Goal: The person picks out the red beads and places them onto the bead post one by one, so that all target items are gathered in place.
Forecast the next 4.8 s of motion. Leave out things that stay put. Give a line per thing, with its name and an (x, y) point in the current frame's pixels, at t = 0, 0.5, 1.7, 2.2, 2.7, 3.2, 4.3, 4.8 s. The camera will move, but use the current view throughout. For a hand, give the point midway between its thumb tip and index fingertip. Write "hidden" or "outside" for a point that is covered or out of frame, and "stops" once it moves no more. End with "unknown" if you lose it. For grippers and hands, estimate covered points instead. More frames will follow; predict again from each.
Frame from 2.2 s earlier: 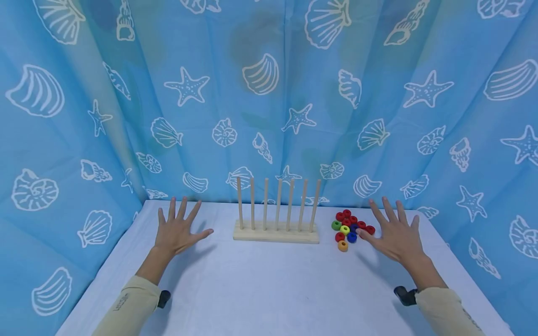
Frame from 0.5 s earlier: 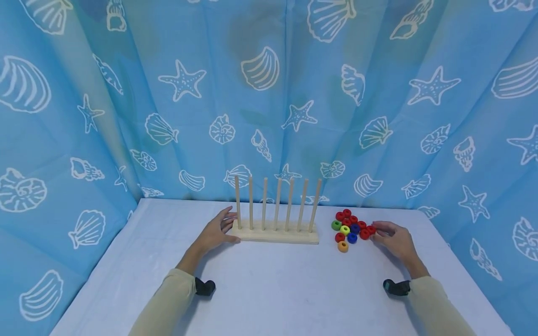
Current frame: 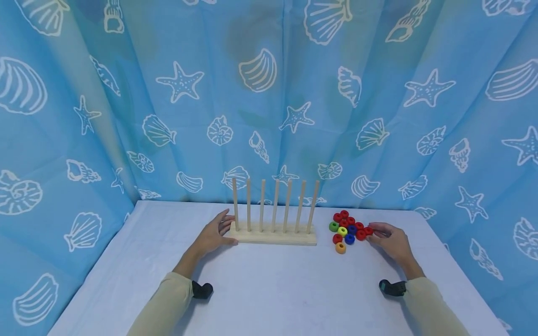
red bead: (368, 231) (369, 228) (325, 179) (317, 176) (317, 177) (317, 181) (310, 221) (308, 225)
right hand: (368, 228) (369, 224) (327, 179) (318, 176) (319, 177) (319, 180) (312, 218) (310, 223)

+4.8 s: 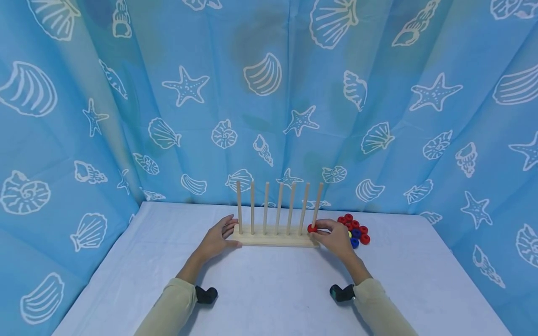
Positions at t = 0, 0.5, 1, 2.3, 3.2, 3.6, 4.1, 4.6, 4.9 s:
red bead: (363, 230) (363, 230) (363, 230) (363, 230) (364, 228) (363, 225) (357, 213) (343, 195) (333, 187)
right hand: (314, 226) (314, 229) (315, 228) (365, 224) (363, 225) (364, 222) (356, 210) (343, 194) (334, 186)

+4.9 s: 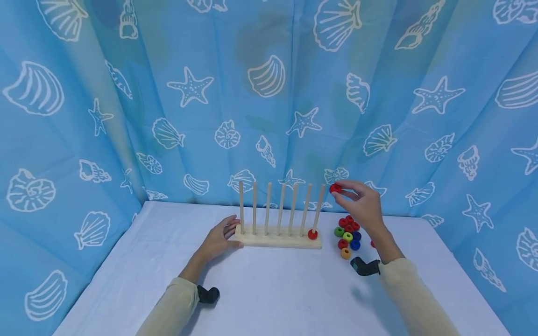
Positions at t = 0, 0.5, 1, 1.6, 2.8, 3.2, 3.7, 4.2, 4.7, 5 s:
red bead: (335, 189) (326, 182) (323, 187) (317, 211) (313, 228) stops
right hand: (336, 188) (328, 181) (325, 186) (320, 208) (315, 224) (315, 225) (318, 225) (347, 210) (356, 218) (357, 221)

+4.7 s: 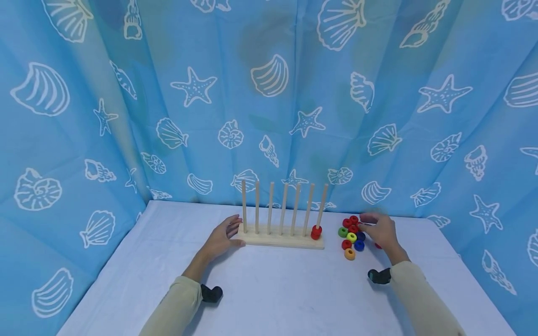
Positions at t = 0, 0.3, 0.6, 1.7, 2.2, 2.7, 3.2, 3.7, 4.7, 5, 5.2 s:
red bead: (360, 226) (360, 224) (360, 224) (358, 208) (352, 194) (343, 180) (331, 181) (326, 187) (320, 215) (319, 220) (319, 221)
right hand: (360, 219) (361, 221) (361, 221) (357, 204) (352, 192) (344, 179) (332, 180) (329, 186) (322, 213) (322, 216) (321, 218)

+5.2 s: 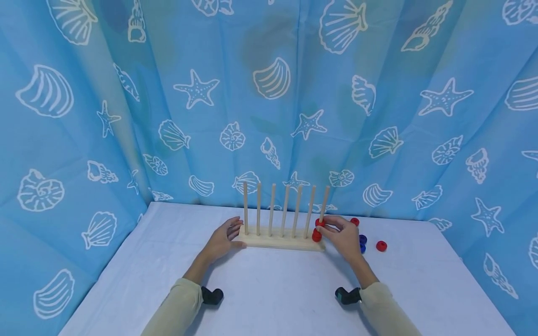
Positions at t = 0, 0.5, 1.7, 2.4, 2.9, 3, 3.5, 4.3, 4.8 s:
red bead: (355, 221) (355, 221) hidden (355, 220) (355, 220) (355, 219) (356, 202) (338, 181) (330, 183)
right hand: (322, 220) (321, 223) (346, 206) (352, 217) (355, 217) (355, 217) (354, 199) (339, 179) (333, 182)

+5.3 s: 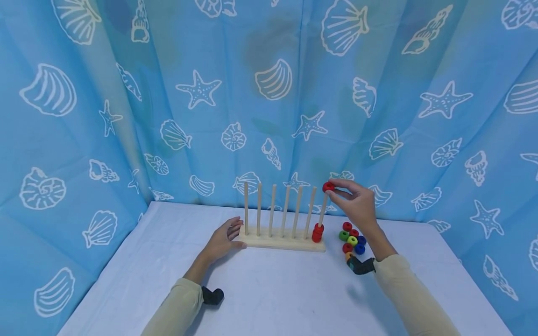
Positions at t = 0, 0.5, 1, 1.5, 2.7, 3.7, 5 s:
red bead: (329, 188) (325, 198) (322, 212) (320, 221) stops
red bead: (354, 233) (354, 233) (354, 233) (354, 233) (354, 233) (354, 233) (360, 224)
right hand: (331, 187) (328, 197) (325, 209) (323, 217) (323, 220) (354, 224) (359, 220)

